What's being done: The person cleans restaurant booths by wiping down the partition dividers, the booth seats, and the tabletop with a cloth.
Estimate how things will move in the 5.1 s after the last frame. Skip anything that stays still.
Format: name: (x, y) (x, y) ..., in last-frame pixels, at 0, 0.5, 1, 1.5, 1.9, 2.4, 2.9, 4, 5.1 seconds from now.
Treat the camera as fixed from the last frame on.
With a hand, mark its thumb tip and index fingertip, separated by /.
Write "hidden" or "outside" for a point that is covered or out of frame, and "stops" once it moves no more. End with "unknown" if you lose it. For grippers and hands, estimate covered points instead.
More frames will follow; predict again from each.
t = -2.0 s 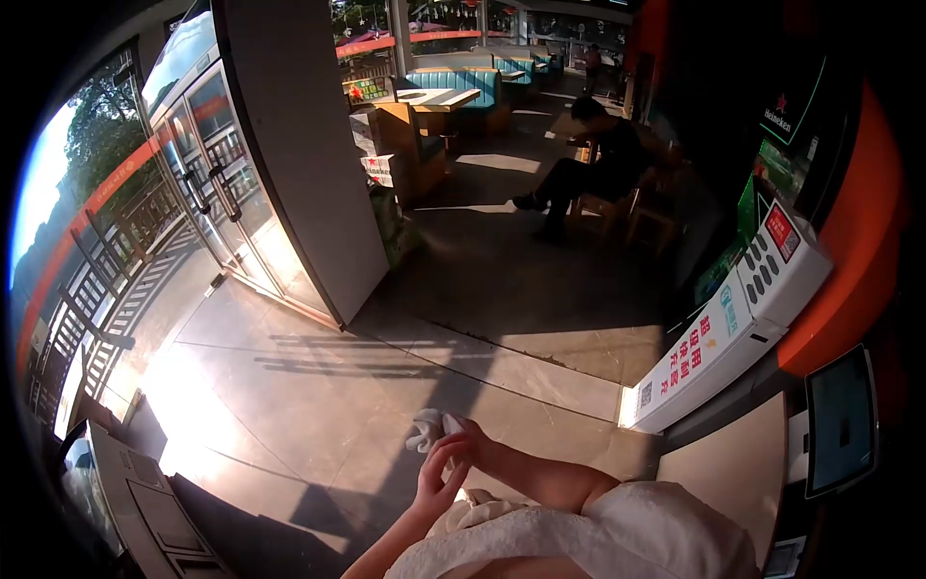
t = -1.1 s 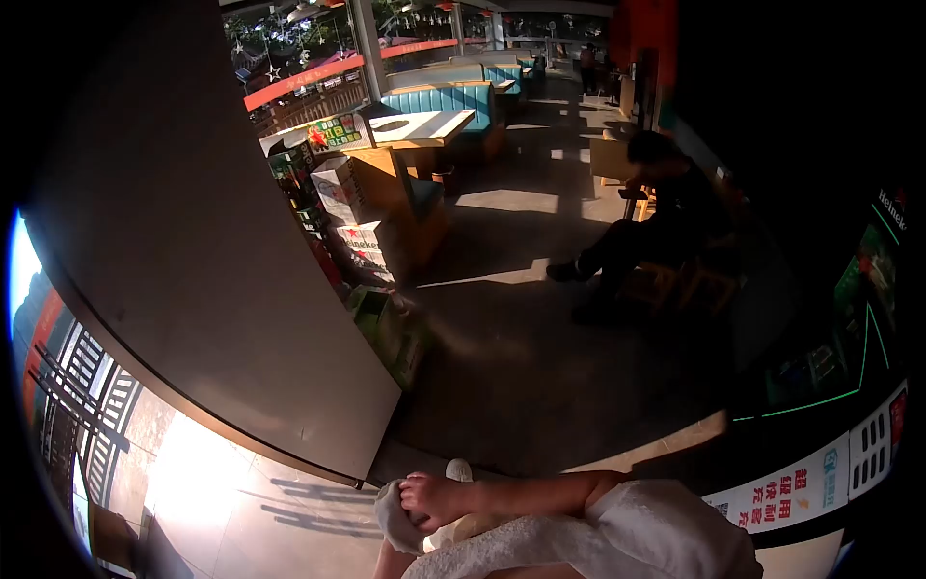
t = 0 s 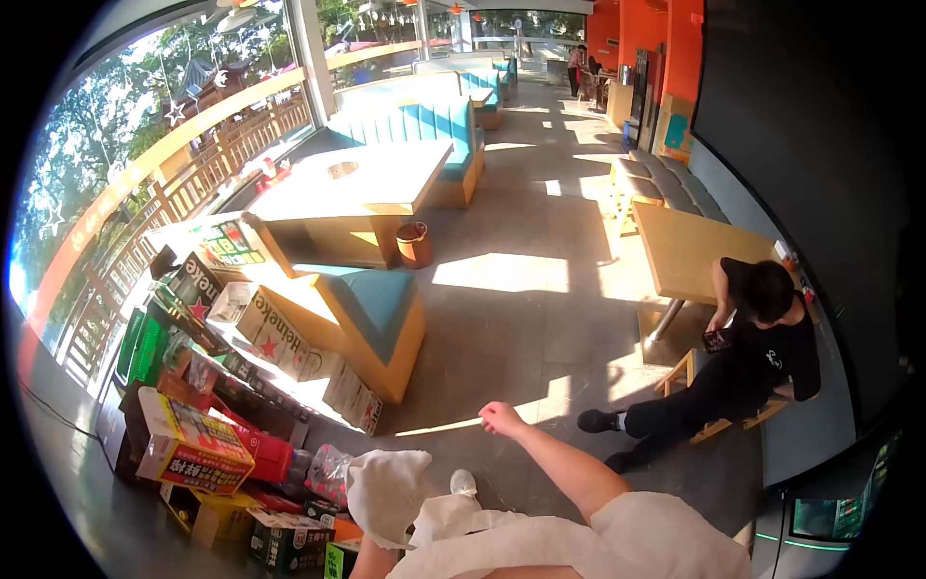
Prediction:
white cleaning cloth: (388, 492) (439, 243) (483, 147) (494, 118) (521, 107) (509, 105) (521, 85) (514, 74) (493, 73)
left hand: (420, 477)/(415, 476) (466, 247)/(466, 243) (501, 149)/(497, 148) (505, 116)/(504, 119) (530, 107)/(531, 106) (515, 105)/(513, 106) (527, 84)/(526, 85) (517, 75)/(517, 74) (493, 72)/(492, 72)
right hand: (480, 414)/(480, 418) (600, 398)/(598, 402) (555, 249)/(556, 254) (576, 224)/(578, 228) (585, 205)/(584, 207) (549, 134)/(549, 136) (583, 164)/(583, 165) (556, 115)/(556, 116) (537, 102)/(538, 103)

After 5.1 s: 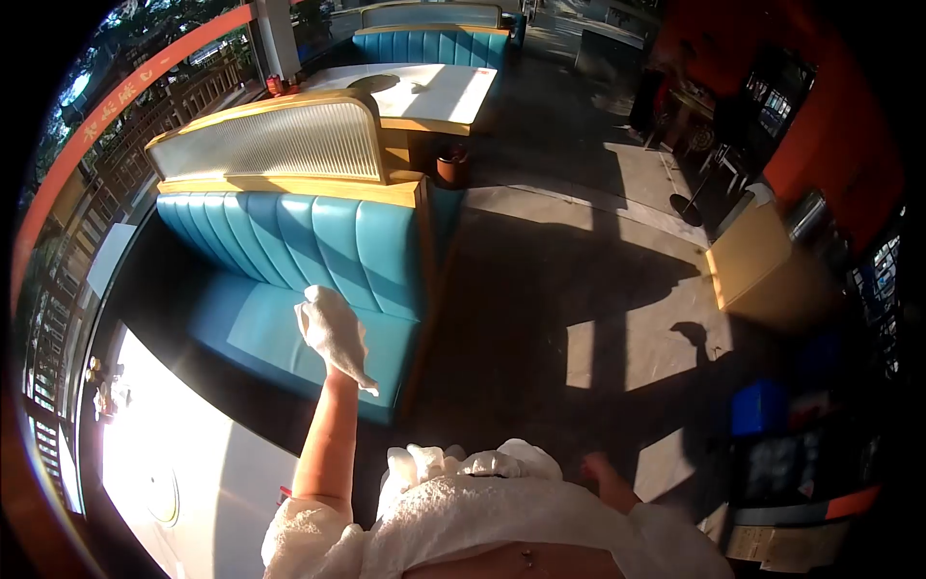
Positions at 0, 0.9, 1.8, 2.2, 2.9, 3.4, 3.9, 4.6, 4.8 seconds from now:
white cleaning cloth: (334, 334) (296, 134) (327, 136) (295, 128) (363, 183) (299, 136) (322, 212) (385, 214) (391, 208)
left hand: (337, 316)/(326, 321) (281, 106)/(288, 106) (335, 122)/(332, 120) (304, 118)/(303, 115) (363, 171)/(357, 171) (318, 118)/(309, 111) (324, 210)/(321, 206) (400, 207)/(389, 205) (415, 198)/(401, 198)
right hand: (577, 457)/(576, 462) (541, 227)/(542, 230) (432, 152)/(431, 151) (345, 116)/(349, 90) (364, 96)/(351, 91) (366, 101)/(357, 92) (368, 105)/(356, 99) (363, 102)/(349, 97) (362, 111)/(351, 100)

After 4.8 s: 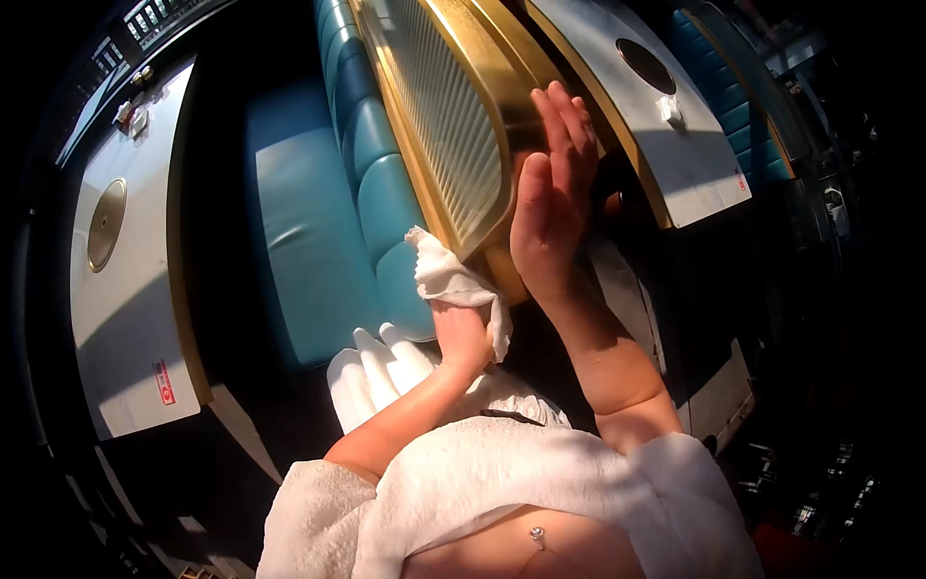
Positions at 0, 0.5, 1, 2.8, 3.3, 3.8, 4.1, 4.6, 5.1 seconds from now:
white cleaning cloth: (454, 282) (451, 224) (433, 30) (389, 85) (431, 243) (369, 52) (363, 37) (445, 113) (423, 1)
left hand: (493, 305)/(479, 284) (492, 219)/(463, 186) (430, 30)/(443, 5) (385, 63)/(381, 60) (427, 215)/(420, 211) (377, 23)/(385, 29) (369, 5)/(378, 11) (510, 146)/(514, 120) outside
right hand: (526, 164)/(540, 108) (562, 193)/(540, 141) (530, 192)/(547, 143) (544, 188)/(550, 142) (542, 191)/(546, 142) (542, 192)/(549, 152) (546, 208)/(555, 177) (546, 187)/(556, 148) (541, 190)/(564, 150)

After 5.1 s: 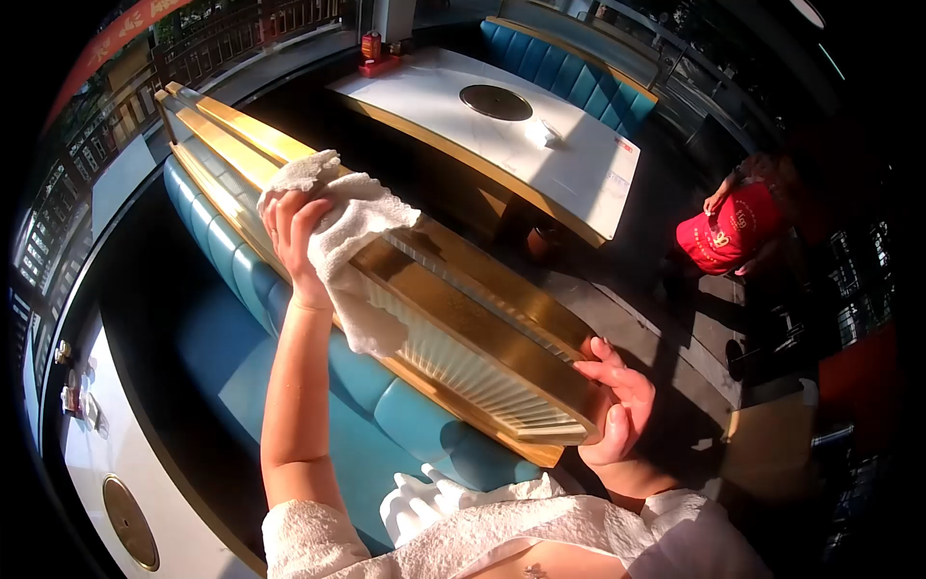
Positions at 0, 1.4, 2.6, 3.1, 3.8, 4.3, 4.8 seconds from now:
white cleaning cloth: (344, 232) (383, 380) (438, 533) (480, 490) (284, 205) (228, 164) (214, 160)
left hand: (348, 219)/(330, 196) (389, 363)/(355, 346) (473, 527)/(457, 513) outside/(374, 575) (306, 547)/(305, 534) (244, 440)/(251, 430) (240, 151)/(252, 130)
right hand: (615, 408)/(613, 364) (617, 402)/(597, 364) (462, 518)/(447, 505) (440, 494)/(437, 437) (280, 191)/(318, 149) (233, 150)/(257, 117) (325, 151)/(375, 185)

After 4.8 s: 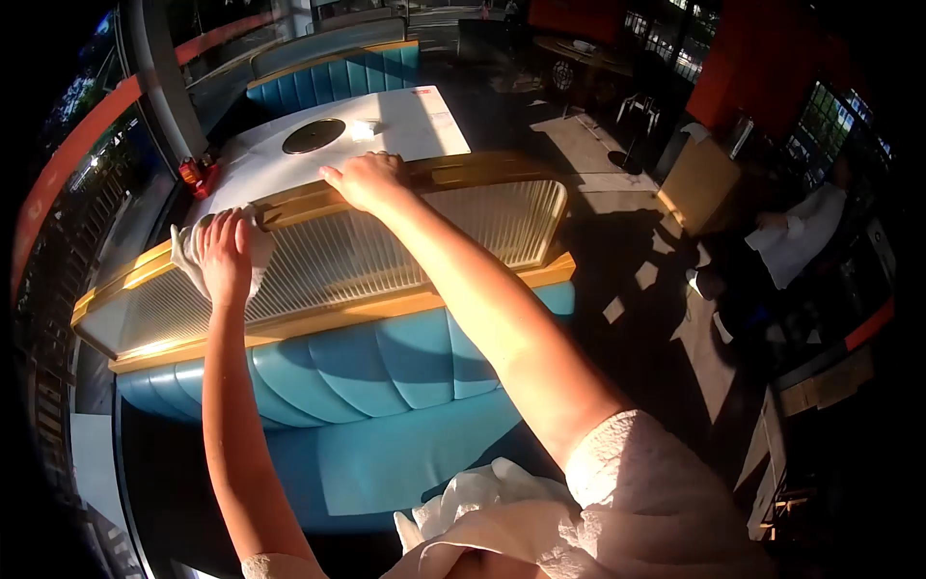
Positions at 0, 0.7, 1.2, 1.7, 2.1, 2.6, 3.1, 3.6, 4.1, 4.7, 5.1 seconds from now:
white cleaning cloth: (220, 252) (138, 267) (86, 320) (91, 344) (112, 361) (92, 331) (137, 351) (116, 337) (221, 296) (170, 369) (135, 373)
left hand: (243, 225)/(237, 211) (144, 254)/(145, 248) (87, 301)/(82, 289) (79, 330)/(79, 329) (105, 352)/(108, 352) (86, 313)/(84, 317) (142, 333)/(134, 341) (110, 313)/(101, 325) (247, 287)/(231, 276) (179, 348)/(169, 346) (126, 351)/(129, 355)
right hand: (322, 170)/(355, 178) (330, 164)/(354, 171) (279, 158)/(308, 159) (295, 147)/(322, 159) (309, 142)/(337, 152) (333, 137)/(355, 147) (318, 144)/(340, 156) (323, 150)/(338, 157) (311, 157)/(326, 159) (326, 149)/(340, 154) (358, 139)/(368, 143)

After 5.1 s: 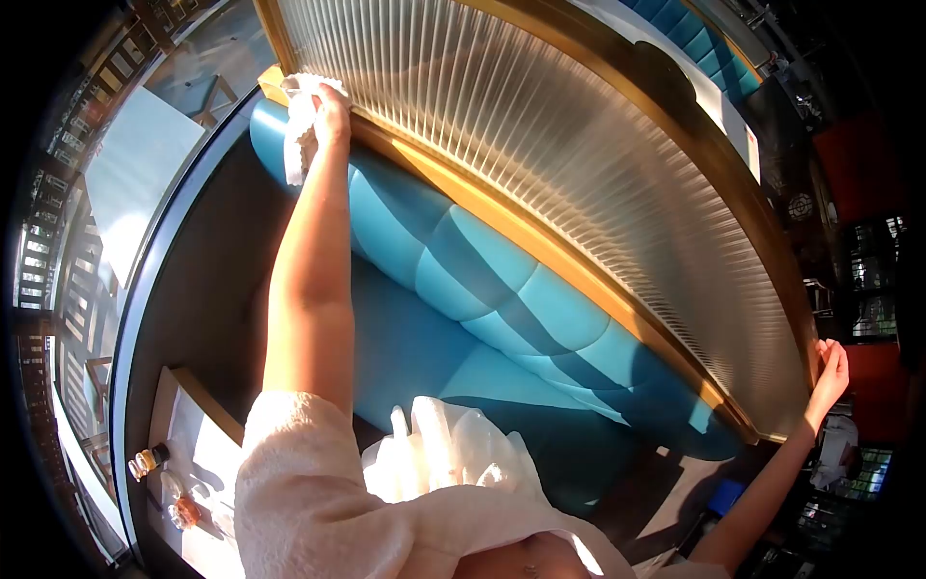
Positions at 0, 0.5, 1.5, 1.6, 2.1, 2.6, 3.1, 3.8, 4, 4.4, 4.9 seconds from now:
white cleaning cloth: (305, 119) (264, 96) (641, 379) (644, 382) (654, 384) (742, 492) (749, 443) (705, 425) (709, 420) (565, 309) (354, 287)
left hand: (321, 82)/(312, 85) (269, 71)/(287, 71) (670, 331)/(650, 322) (655, 325)/(635, 316) (654, 375)/(633, 356) (669, 412)/(657, 400) (659, 399)/(651, 375) (644, 418)/(639, 403) (549, 455)/(540, 440) (404, 430)/(400, 424) (318, 398)/(321, 394)
right hand: (835, 345)/(829, 339) (837, 348)/(830, 345) (771, 415)/(778, 415) (663, 394)/(671, 393) (685, 379)/(687, 378) (747, 481)/(742, 483) (742, 441)/(742, 443) (699, 405)/(711, 408) (706, 413)/(712, 416) (521, 295)/(536, 295) (353, 288)/(353, 278)

